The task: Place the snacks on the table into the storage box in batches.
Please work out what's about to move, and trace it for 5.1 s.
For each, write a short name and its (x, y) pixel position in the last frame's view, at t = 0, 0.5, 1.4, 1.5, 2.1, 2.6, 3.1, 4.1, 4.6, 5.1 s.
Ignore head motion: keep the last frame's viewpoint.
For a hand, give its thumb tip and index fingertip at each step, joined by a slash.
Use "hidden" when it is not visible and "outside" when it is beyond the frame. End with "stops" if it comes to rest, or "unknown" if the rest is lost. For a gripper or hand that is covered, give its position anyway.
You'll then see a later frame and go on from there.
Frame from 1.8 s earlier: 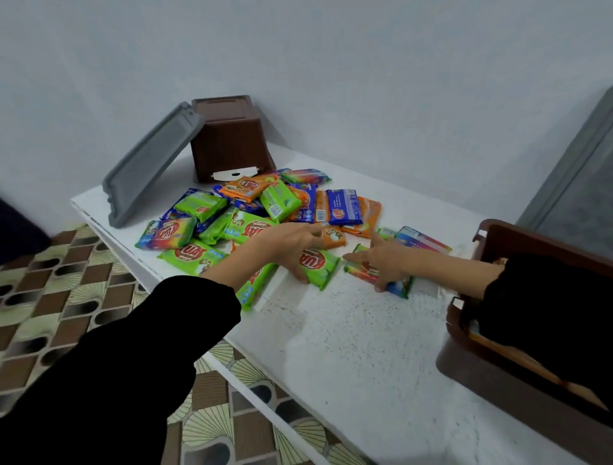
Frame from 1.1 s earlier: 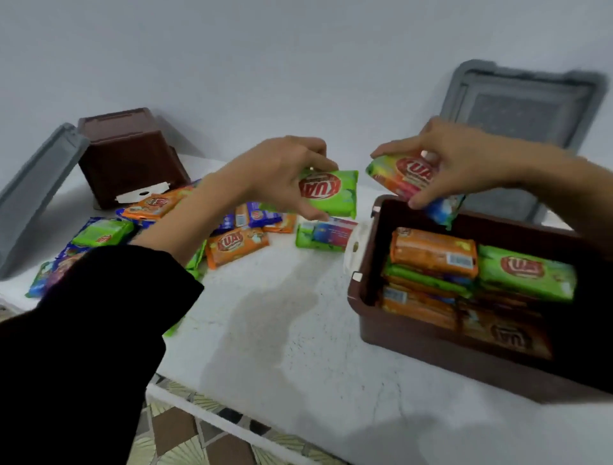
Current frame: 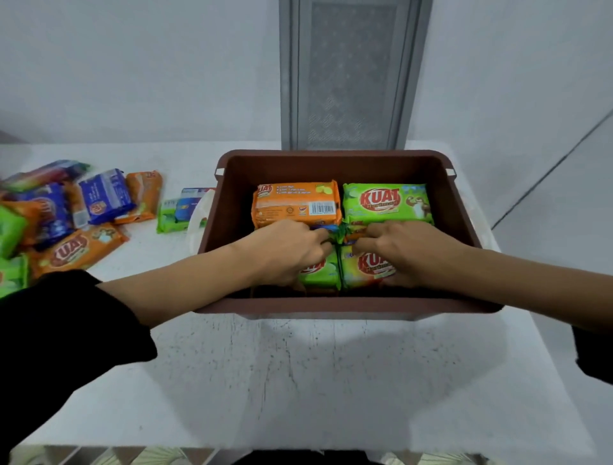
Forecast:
green snack packet: (308, 268) (300, 258) (300, 258) (300, 258) (300, 258) (300, 258) hidden hidden hidden hidden
green snack packet: (11, 275) (11, 275) (16, 277) (16, 277) outside (182, 173) (311, 254) (292, 254) stops
orange snack packet: (77, 249) (77, 249) (64, 253) (64, 256) (65, 228) (275, 167) (389, 255) (373, 261) stops
green snack packet: (23, 342) (23, 342) (23, 342) (23, 342) (23, 342) (23, 342) (23, 342) (23, 342) (23, 342) (44, 347)
left hand: (315, 278)/(336, 238) (298, 213)/(301, 199) outside outside outside (167, 207)/(184, 139) (314, 278)/(328, 226) (203, 171)/(214, 160) outside outside
right hand: (369, 277)/(340, 241) (327, 222)/(312, 204) (79, 270)/(34, 243) (81, 273)/(35, 248) (96, 253)/(48, 214) (288, 209)/(248, 133) (388, 278)/(355, 218) (247, 188)/(227, 159) (10, 285)/outside (20, 380)/outside

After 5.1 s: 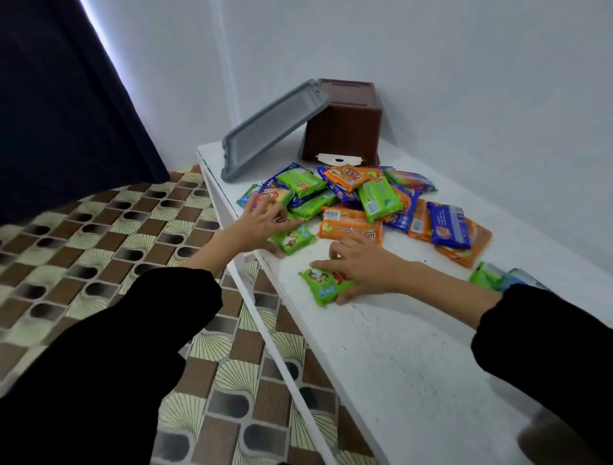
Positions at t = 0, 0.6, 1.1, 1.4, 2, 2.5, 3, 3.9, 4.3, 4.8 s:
green snack packet: (287, 237) (310, 257) (369, 234) outside outside outside outside stops
green snack packet: (330, 281) (404, 298) (498, 258) outside outside outside outside stops
blue snack packet: (448, 225) (448, 225) (448, 225) (448, 225) (448, 225) (448, 225) (448, 225) (447, 231) (512, 205) outside
rainbow snack packet: (525, 280) (525, 280) (525, 280) (525, 280) (525, 280) (525, 280) (525, 280) (524, 294) outside outside
left hand: (283, 254)/(303, 216) (314, 280)/(330, 248) (380, 260)/(400, 226) outside outside outside outside (470, 235)/(458, 207) (526, 220)/(549, 174) outside
right hand: (330, 297)/(307, 256) (394, 318)/(359, 271) (481, 277)/(450, 218) outside outside outside outside (526, 313)/(500, 261) outside outside

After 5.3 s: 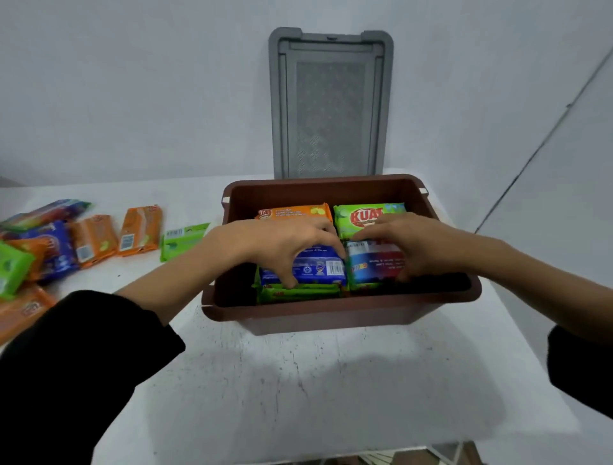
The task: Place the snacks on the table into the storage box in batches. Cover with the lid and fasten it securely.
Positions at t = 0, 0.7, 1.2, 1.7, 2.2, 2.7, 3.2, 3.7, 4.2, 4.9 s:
gray plastic lid: (329, 110) (329, 110) (329, 110) (332, 115) (337, 63) (340, 78) (359, 255) (351, 257) (363, 238) (329, 226)
left hand: (299, 287)/(348, 252) (316, 285)/(344, 247) (325, 190)/(331, 175) (317, 152)/(292, 84) (312, 117)/(289, 25) (303, 129)/(270, 3) (292, 241)/(277, 203) (321, 202)/(325, 178) (297, 243)/(277, 202) (290, 215)/(265, 185)
right hand: (383, 281)/(346, 231) (359, 282)/(339, 233) (350, 213)/(340, 186) (346, 149)/(365, 89) (365, 118)/(383, 34) (390, 120)/(397, 10) (357, 236)/(369, 191) (372, 252)/(390, 206) (389, 211)/(382, 182) (385, 212)/(403, 179)

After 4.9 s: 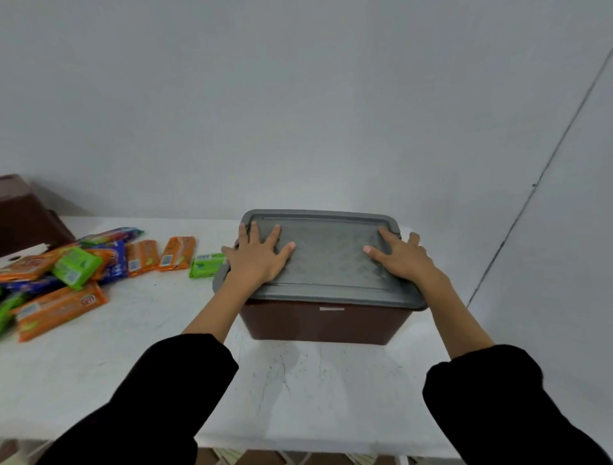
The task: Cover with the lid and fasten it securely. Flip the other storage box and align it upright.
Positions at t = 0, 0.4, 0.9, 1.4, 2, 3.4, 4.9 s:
gray plastic lid: (323, 257) (328, 258) (323, 260) (326, 262) (323, 261) (322, 235) (320, 197)
brown storage box: (323, 318) (323, 318) (323, 318) (323, 318) (323, 318) (325, 292) (322, 236)
left hand: (292, 242)/(277, 222) (292, 246)/(279, 227) (290, 246)/(271, 222) (280, 246)/(246, 213) (244, 230)/(254, 209) (308, 236)/(308, 237) (272, 211)/(276, 201)
right hand: (364, 246)/(381, 225) (370, 251)/(386, 231) (364, 261)/(357, 235) (358, 254)/(356, 238) (362, 257)/(357, 240) (349, 222)/(349, 241) (312, 201)/(315, 202)

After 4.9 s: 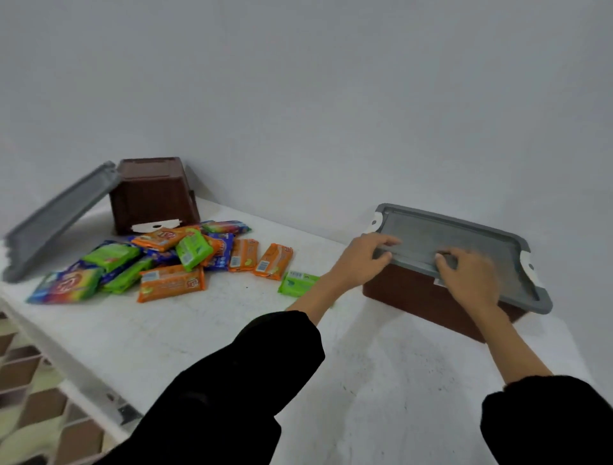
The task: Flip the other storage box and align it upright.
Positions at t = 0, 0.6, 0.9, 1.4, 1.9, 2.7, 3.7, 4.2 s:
brown storage box: (153, 196) (153, 196) (153, 196) (158, 188) (168, 190) (201, 194) (307, 327) (352, 348)
left hand: (387, 253)/(395, 242) (120, 200)/(132, 187) (112, 194)/(125, 189) (149, 212)/(131, 183) (158, 205)/(139, 168) (187, 203)/(165, 162) (342, 425)/(299, 332) outside/(424, 428)
right hand: (440, 253)/(441, 253) (205, 201)/(207, 190) (162, 191)/(166, 175) (165, 196)/(172, 171) (173, 198)/(184, 172) (202, 196)/(214, 163) (351, 376)/(372, 318) (447, 407)/(442, 351)

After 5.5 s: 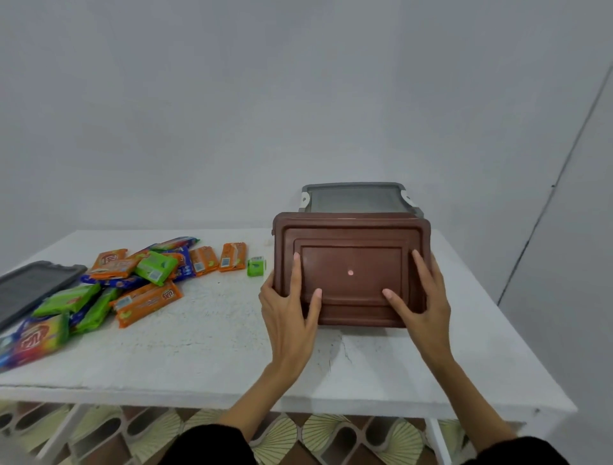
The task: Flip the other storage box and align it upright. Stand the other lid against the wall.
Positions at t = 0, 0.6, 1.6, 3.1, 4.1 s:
brown storage box: (351, 269) (355, 284) (347, 289) (336, 295) hidden
gray plastic lid: (34, 290) (34, 290) (34, 290) (34, 290) outside
left hand: (317, 288)/(290, 251) (291, 208)/(283, 194) (290, 285)/(269, 244) (167, 238)/(162, 226) outside
right hand: (382, 286)/(416, 246) (433, 211)/(439, 198) (431, 266)/(436, 239) (257, 218)/(258, 184) (5, 285)/(4, 262)

